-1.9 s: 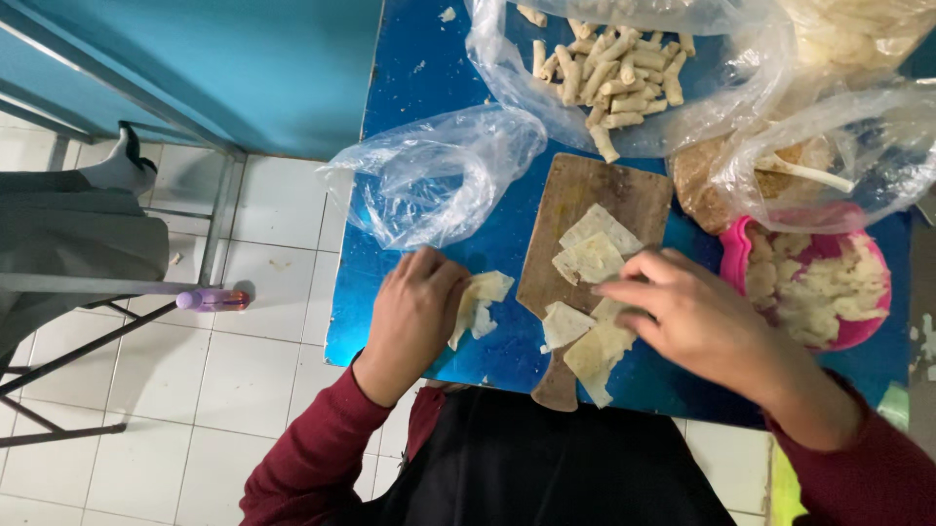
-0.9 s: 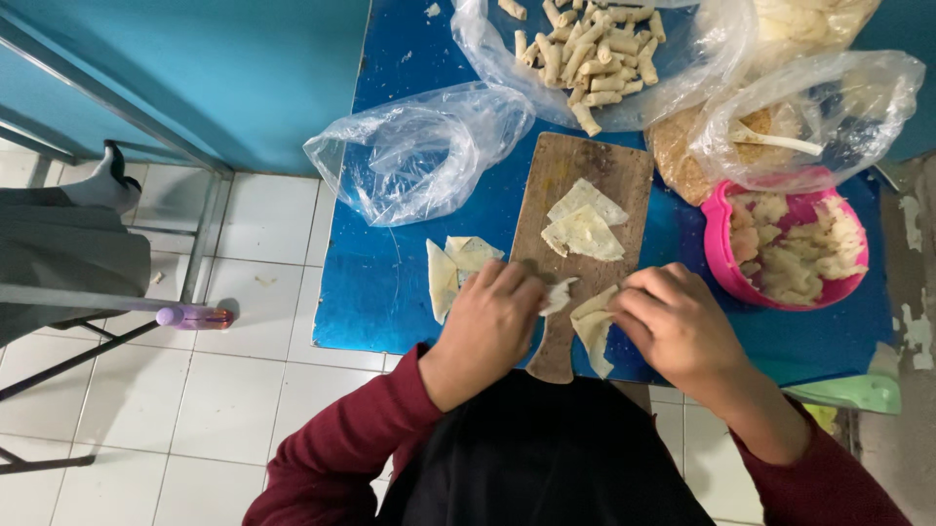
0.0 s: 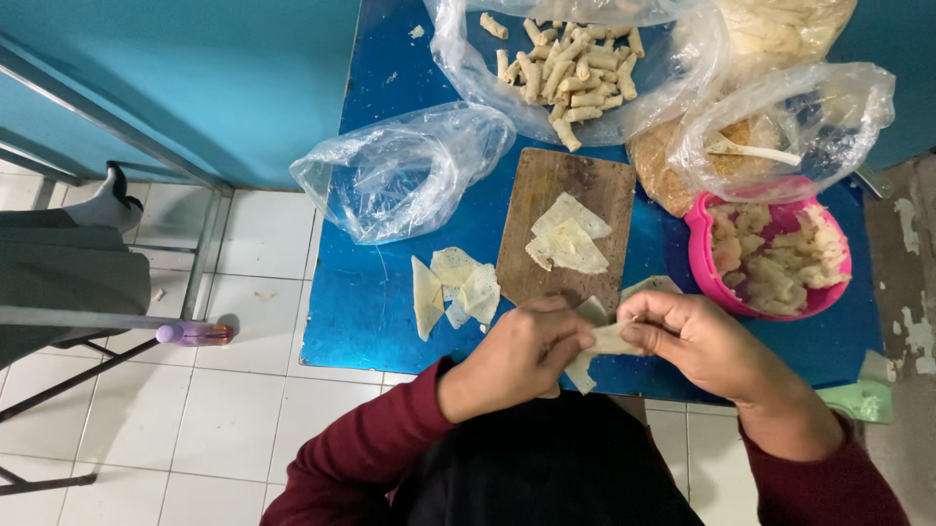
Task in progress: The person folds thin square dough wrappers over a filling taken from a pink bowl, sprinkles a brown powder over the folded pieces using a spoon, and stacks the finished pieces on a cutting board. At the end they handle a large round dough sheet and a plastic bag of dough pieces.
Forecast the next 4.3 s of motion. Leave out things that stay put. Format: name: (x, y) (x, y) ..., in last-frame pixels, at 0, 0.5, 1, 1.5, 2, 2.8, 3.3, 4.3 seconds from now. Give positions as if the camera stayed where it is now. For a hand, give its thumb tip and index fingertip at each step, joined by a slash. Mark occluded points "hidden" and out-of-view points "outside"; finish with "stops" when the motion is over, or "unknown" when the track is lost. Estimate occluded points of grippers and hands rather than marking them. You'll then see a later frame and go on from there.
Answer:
white plastic spoon: (752, 152) (752, 152) (752, 152) (752, 152) (752, 152) (752, 152) (752, 152) (752, 126)
yellow dough wrapper: (585, 358) (589, 331) (584, 341) stops
pale dough wrapper: (567, 245) (567, 245) (567, 245) (578, 252) (581, 253) (587, 253) (587, 253) (584, 269)
pale dough wrapper with yellow patch: (614, 339) (617, 250) (565, 225) (572, 210) (579, 211) (585, 220) stops
left hand: (581, 346)/(586, 338) (584, 362)/(593, 337) (543, 306)/(556, 282) (543, 242)/(559, 218) (546, 240)/(566, 219) (539, 246)/(557, 205) (562, 249)/(553, 239) (555, 257)/(547, 244)
right hand: (625, 334)/(622, 332) (619, 234)/(616, 228) (570, 206)/(565, 196) (588, 213)/(578, 192) (615, 235)/(580, 215) (685, 239)/(667, 211) (806, 262)/(796, 249) (752, 132)/(754, 121)

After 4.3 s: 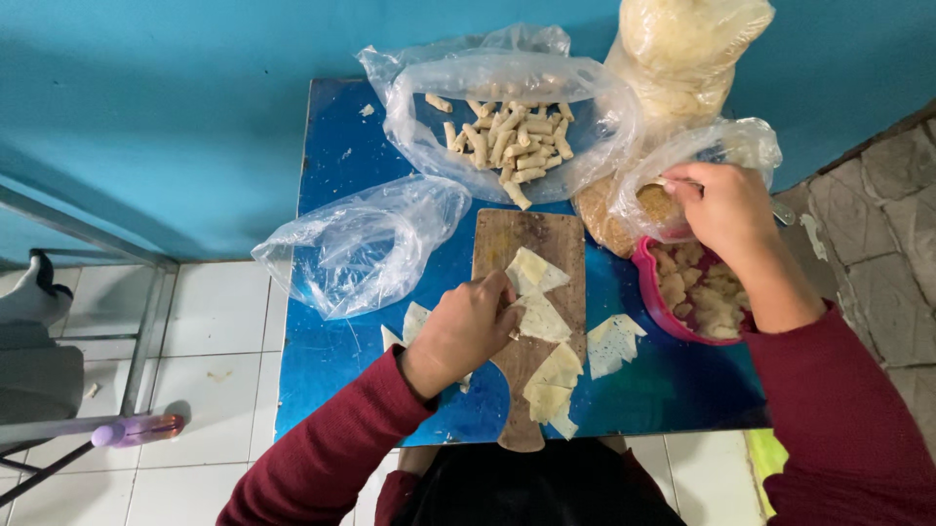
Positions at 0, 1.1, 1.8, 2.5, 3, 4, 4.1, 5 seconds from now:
white plastic spoon: (667, 183) (565, 308) (701, 183) (674, 204) stops
pale dough wrapper: (541, 319) (541, 325) (541, 324) (539, 324) (536, 325) (523, 315) (522, 318) (533, 327)
left hand: (513, 311)/(505, 300) (508, 310)/(502, 300) (521, 302)/(514, 304) (524, 321)/(526, 308) (522, 323)/(529, 308) (515, 313)/(518, 306) (511, 321)/(513, 312) (513, 340)/(519, 325)
right hand: (668, 186)/(668, 176) (609, 316)/(598, 303) (738, 205)/(738, 185) (556, 329)/(563, 318) (543, 329)/(549, 310) (534, 317)/(530, 312) (533, 325)/(534, 320) (540, 333)/(538, 320)

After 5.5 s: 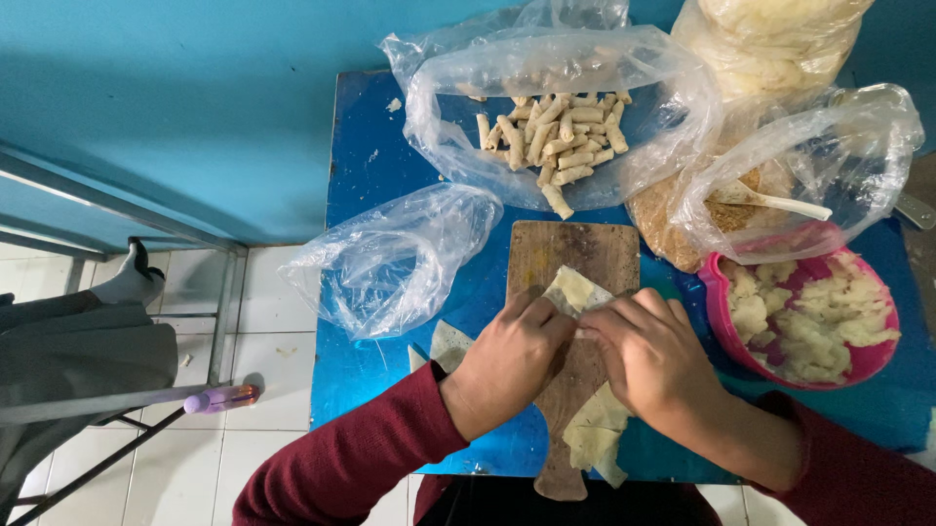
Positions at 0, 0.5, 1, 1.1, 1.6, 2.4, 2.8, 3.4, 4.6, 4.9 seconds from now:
white plastic spoon: (772, 202) (772, 202) (772, 202) (772, 202) (772, 202) (772, 202) (756, 181) (800, 186) (809, 210) (791, 206)
pale dough wrapper: (582, 333) (576, 332) (572, 323) (570, 318) (585, 296) hidden hidden hidden hidden hidden
left hand: (559, 354)/(563, 336) (556, 353)/(563, 327) (560, 340)/(564, 323) (557, 327)/(562, 305) (555, 322)/(555, 279) (554, 191)/(561, 128) (558, 276)/(547, 263) (557, 280)/(548, 270) (556, 287)/(549, 269) (562, 282)/(557, 275)
right hand: (593, 341)/(586, 327) (589, 344)/(586, 330) (599, 351)/(588, 322) (599, 349)/(587, 318) (610, 316)/(614, 286) (789, 208)/(810, 181) (738, 174)/(758, 153) (845, 170)/(833, 163) (859, 251)/(846, 240) (763, 226)/(775, 192)

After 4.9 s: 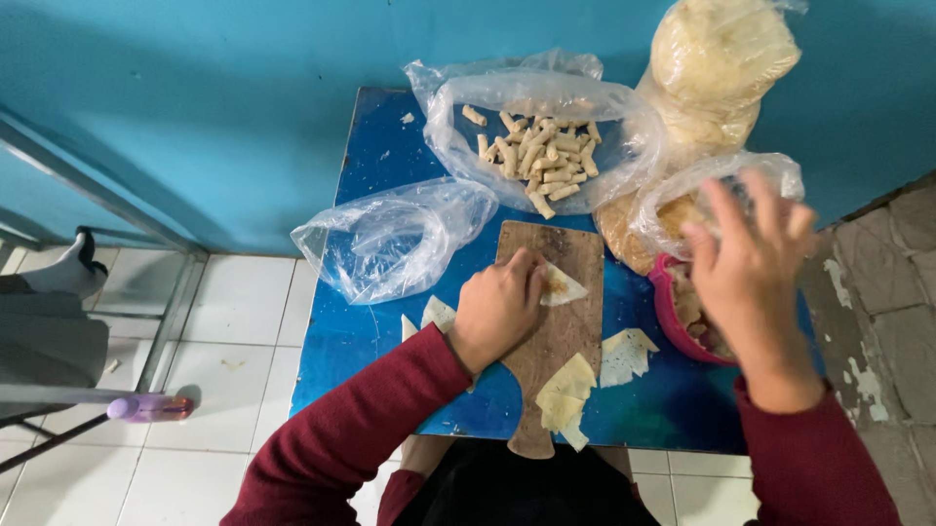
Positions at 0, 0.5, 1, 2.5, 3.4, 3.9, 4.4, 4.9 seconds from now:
pale dough wrapper with yellow patch: (560, 285) (552, 284) (549, 285) (551, 278) (550, 274) (553, 278) (545, 268) (543, 246)
left hand: (541, 271)/(536, 267) (539, 290)/(543, 280) (541, 291)/(546, 281) (551, 295)/(545, 280) (538, 280)/(532, 275) (538, 282)/(535, 273) (532, 275)/(536, 260) (533, 267)/(533, 232)
right hand: (697, 229)/(706, 203) (572, 291)/(577, 281) (560, 284)/(567, 271) (566, 294)/(568, 286) (562, 280)/(559, 270) (559, 276)/(558, 268) (565, 269)/(551, 257) (566, 253)/(545, 233)

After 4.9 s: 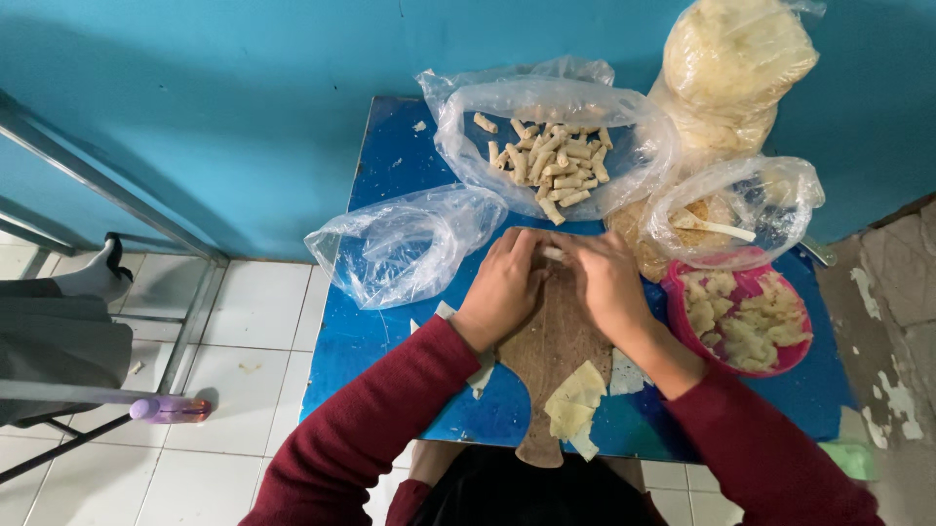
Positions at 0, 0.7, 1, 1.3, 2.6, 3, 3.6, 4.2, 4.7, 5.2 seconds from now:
yellow dough wrapper: (575, 402) (575, 402) (575, 402) (575, 402) (575, 402) (575, 402) (575, 402) (572, 404) (565, 311) (572, 306)
pale dough wrapper with yellow patch: (553, 253) (559, 260) (565, 272) (565, 275) (560, 269) (562, 262) (572, 262) hidden hidden hidden
left hand: (543, 274)/(542, 239) (556, 263)/(553, 249) (559, 275)/(559, 258) (561, 281)/(562, 260) (557, 271)/(554, 260) (555, 261)/(556, 257) (558, 262)/(561, 253) (582, 178)/(582, 117) (566, 316)/(564, 263) (543, 314)/(541, 282)
right hand: (576, 260)/(555, 239) (566, 269)/(567, 246) (576, 271)/(574, 265) (580, 271)/(574, 270) (575, 282)/(573, 265) (580, 272)/(571, 256) (576, 271)/(578, 242) (579, 391)/(578, 369) (575, 313)/(582, 295) (633, 296)/(653, 273)

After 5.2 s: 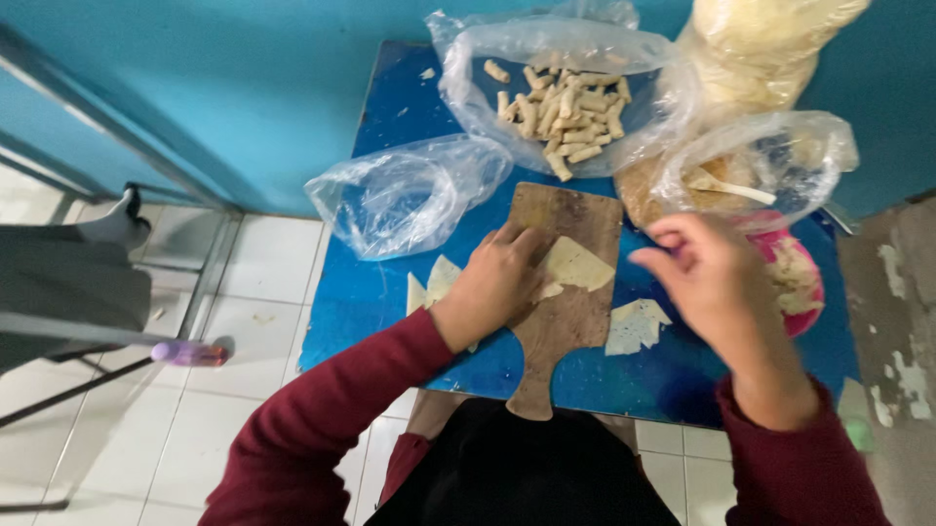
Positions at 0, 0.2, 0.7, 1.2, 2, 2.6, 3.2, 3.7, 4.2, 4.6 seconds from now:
folded triangular dough wrapper: (415, 294) (415, 294) (415, 294) (432, 302) (462, 317) (582, 286) (568, 310) (579, 265) (577, 263) (568, 265)
small dab of pale paste: hidden hidden hidden hidden (608, 290) (631, 246) (604, 248) (608, 218) (602, 222) (609, 234)
left hand: (545, 273)/(544, 240) (530, 288)/(533, 266) (515, 278)/(521, 268) (443, 293)/(455, 280) (450, 325)/(437, 314) (552, 295)/(548, 285) (570, 311)/(560, 290) (561, 261)/(566, 230) (558, 268)/(560, 253) (510, 284)/(526, 259)
right hand: (638, 258)/(660, 234) (760, 243)/(775, 238) (726, 341)/(729, 312) (728, 342)/(742, 315) (586, 349)/(616, 280) (606, 283)/(637, 241) (586, 308)/(606, 246) (596, 257)/(612, 219) (595, 265)/(608, 223) (607, 264)/(611, 232)

